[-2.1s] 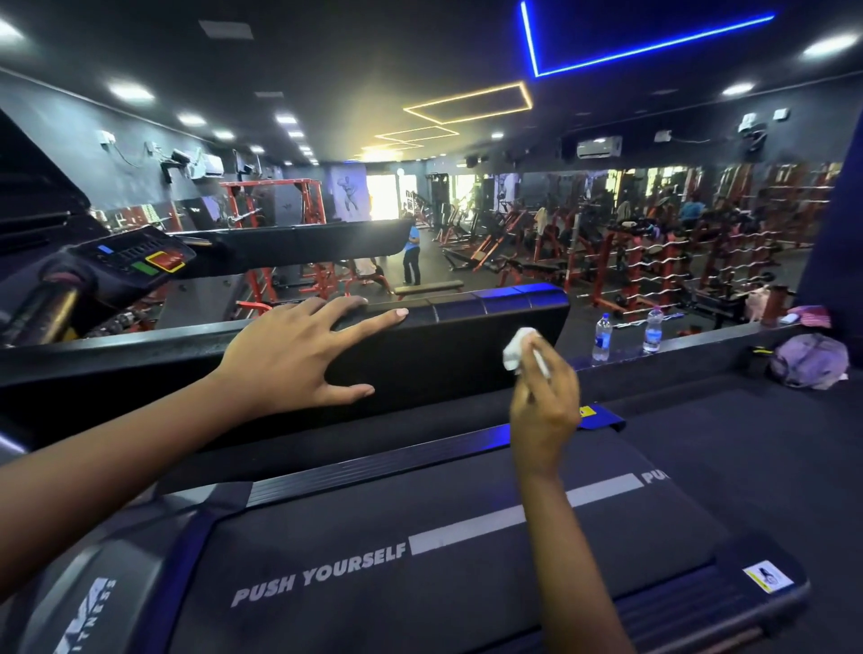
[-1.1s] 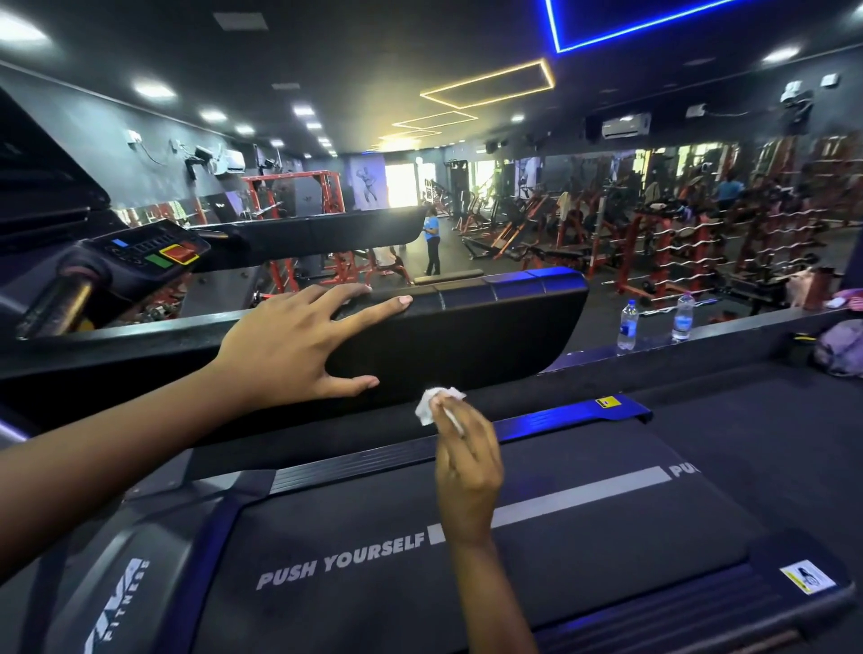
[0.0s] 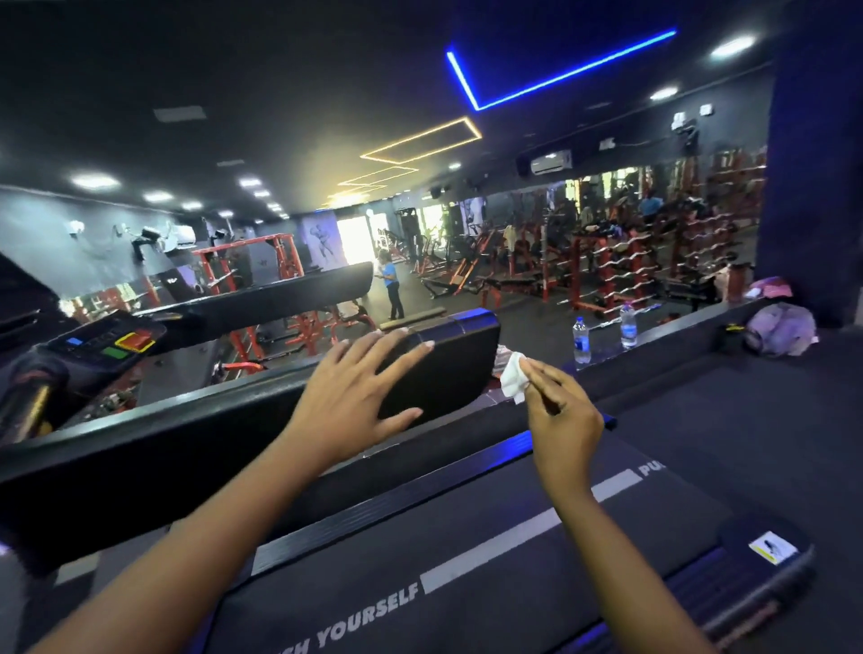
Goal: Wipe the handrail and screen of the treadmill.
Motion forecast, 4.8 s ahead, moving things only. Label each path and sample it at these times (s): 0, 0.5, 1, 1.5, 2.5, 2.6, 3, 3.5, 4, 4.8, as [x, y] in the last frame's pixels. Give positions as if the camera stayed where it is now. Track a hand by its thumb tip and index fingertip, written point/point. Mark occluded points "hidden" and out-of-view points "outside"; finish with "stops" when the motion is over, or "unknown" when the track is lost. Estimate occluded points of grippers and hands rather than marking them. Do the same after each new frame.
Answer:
small white wipe: [514, 378] [514, 370] [490, 330] [486, 350] [483, 370] [491, 366] [565, 411] [694, 450] [651, 377] [480, 322]
left hand: [418, 407]/[422, 339] [471, 384]/[478, 309] [473, 382]/[476, 312] [470, 384]/[473, 314] [470, 381]/[466, 316] [473, 382]/[469, 313] [553, 428]/[534, 390] [635, 476]/[614, 453] [606, 409]/[585, 405] [471, 352]/[455, 356]
right hand: [527, 390]/[528, 362] [524, 375]/[522, 349] [495, 341]/[493, 316] [489, 360]/[493, 336] [490, 376]/[487, 352] [499, 371]/[494, 349] [577, 405]/[562, 390] [706, 438]/[688, 437] [656, 371]/[650, 384] [485, 315]/[478, 322]

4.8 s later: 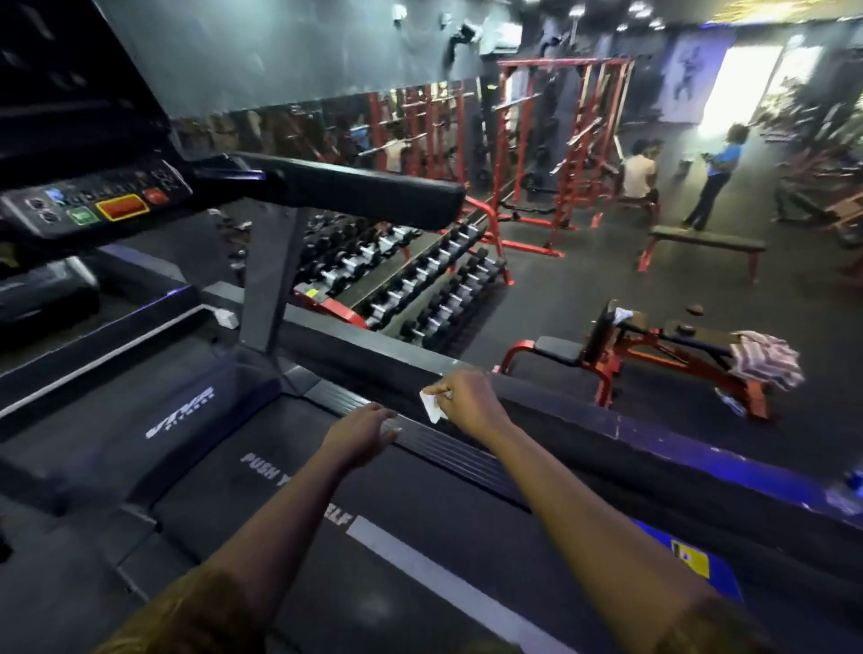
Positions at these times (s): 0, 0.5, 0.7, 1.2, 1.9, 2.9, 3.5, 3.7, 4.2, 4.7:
small white wipe: [433, 405] [344, 317] [287, 307] [55, 303] outside outside outside outside outside outside
left hand: [398, 430]/[394, 412] [297, 367]/[283, 357] [243, 377]/[229, 382] outside outside outside outside outside outside outside
right hand: [449, 400]/[435, 401] [346, 309]/[332, 314] [283, 298]/[274, 315] [60, 294]/[41, 305] outside outside outside outside outside outside

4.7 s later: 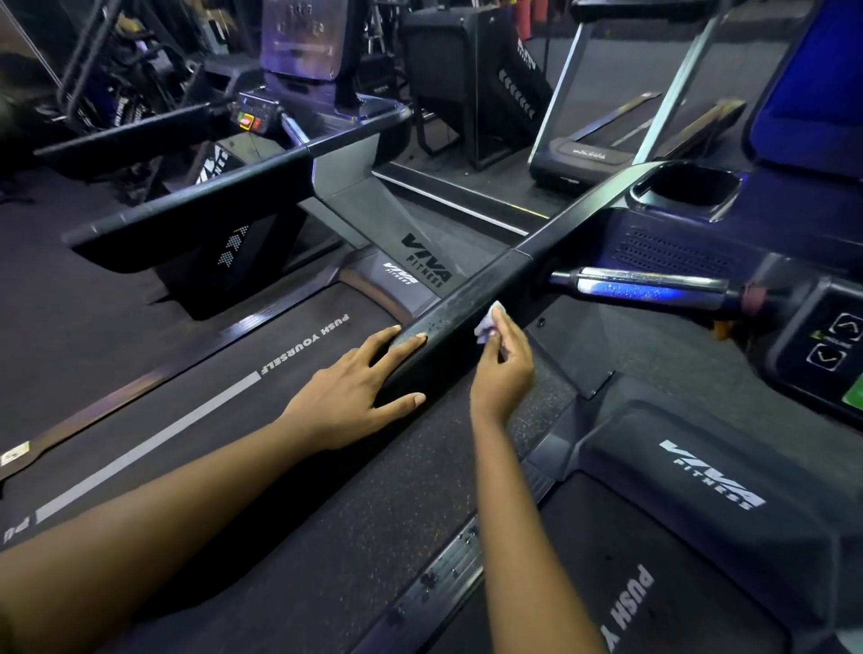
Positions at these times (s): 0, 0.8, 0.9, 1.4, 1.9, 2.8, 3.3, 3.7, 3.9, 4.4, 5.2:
small white wipe: [488, 324] [458, 381] [434, 403] [455, 367] [395, 395] [451, 382] [351, 482] [387, 441] [350, 472] [343, 397] [317, 490]
left hand: [424, 401]/[425, 330] [314, 480]/[337, 396] [313, 479]/[336, 396] [312, 474]/[342, 391] [320, 471]/[342, 391] [329, 465]/[341, 389] [313, 477]/[340, 393] [325, 469]/[342, 391] [319, 453]/[332, 389] [216, 519]/[238, 444] [184, 535]/[243, 447]
right hand: [488, 340]/[495, 317] [447, 399]/[456, 373] [428, 416]/[438, 394] [451, 383]/[463, 357] [396, 407]/[405, 380] [451, 396]/[457, 367] [361, 488]/[364, 464] [383, 456]/[396, 432] [355, 483]/[364, 453] [349, 409]/[341, 389] [312, 511]/[322, 483]

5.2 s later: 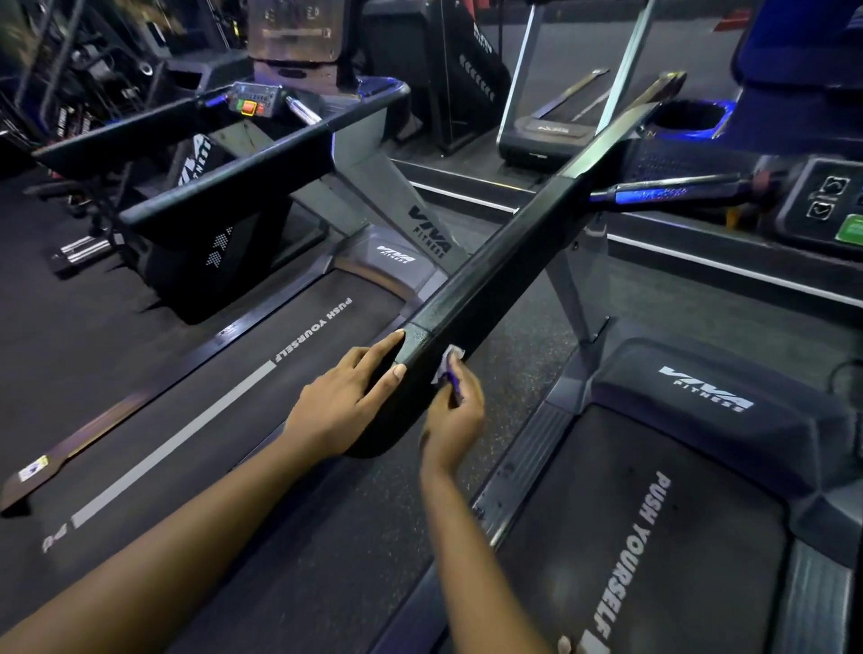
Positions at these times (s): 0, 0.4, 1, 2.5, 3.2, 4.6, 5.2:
small white wipe: [448, 365] [472, 356] [425, 419] [406, 414] [374, 432] [389, 382] [410, 452]
left hand: [397, 368]/[403, 322] [398, 369]/[403, 323] [397, 370]/[402, 325] [359, 413]/[360, 362] [358, 430]/[362, 367] [363, 422]/[363, 366] [343, 434]/[353, 362]
right hand: [447, 382]/[451, 360] [472, 369]/[479, 344] [437, 422]/[443, 393] [416, 427]/[421, 396] [379, 444]/[393, 418] [392, 399]/[390, 370] [427, 465]/[406, 466]

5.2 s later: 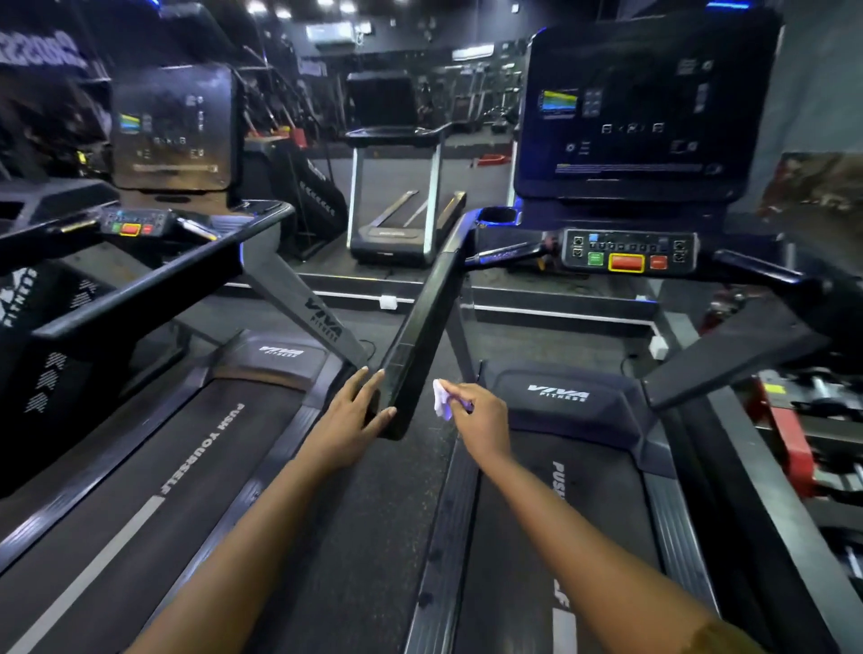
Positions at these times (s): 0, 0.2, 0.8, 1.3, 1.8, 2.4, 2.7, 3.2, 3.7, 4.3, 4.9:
small white wipe: [444, 398] [477, 384] [709, 330] outside outside outside outside outside outside outside outside
left hand: [395, 406]/[383, 365] [441, 388]/[436, 351] [645, 342]/[644, 325] [770, 364]/[776, 356] [817, 298]/[844, 286] [812, 289]/[847, 267] [812, 289]/[847, 267] [816, 291]/[850, 266] [819, 291]/[856, 268] [835, 323]/outside outside
right hand: [456, 401]/[443, 407] [498, 393]/[483, 401] [728, 333]/[713, 325] outside outside outside outside outside outside outside outside

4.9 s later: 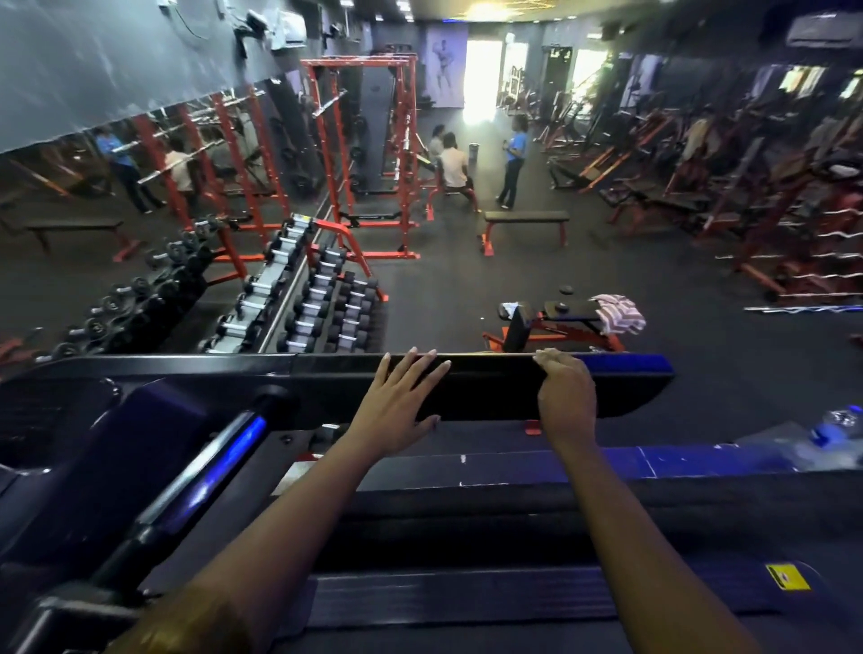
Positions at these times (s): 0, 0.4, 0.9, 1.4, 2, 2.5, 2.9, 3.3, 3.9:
small white wipe: [545, 353] [521, 353] [341, 362] [313, 358] [287, 363] [339, 355] [509, 354] [483, 354] [603, 355]
left hand: [435, 419]/[442, 363] [431, 418]/[440, 360] [301, 432]/[291, 357] [279, 423]/[253, 356] [262, 429]/[228, 379] [313, 411]/[295, 352] [431, 414]/[427, 352] [437, 426]/[427, 371] [522, 422]/[516, 369]
right hand: [548, 375]/[536, 356] [526, 378]/[516, 357] [356, 382]/[338, 374] [325, 356]/[306, 346] [311, 360]/[284, 366] [360, 373]/[339, 365] [513, 386]/[497, 363] [497, 390]/[483, 365] [594, 378]/[579, 363]

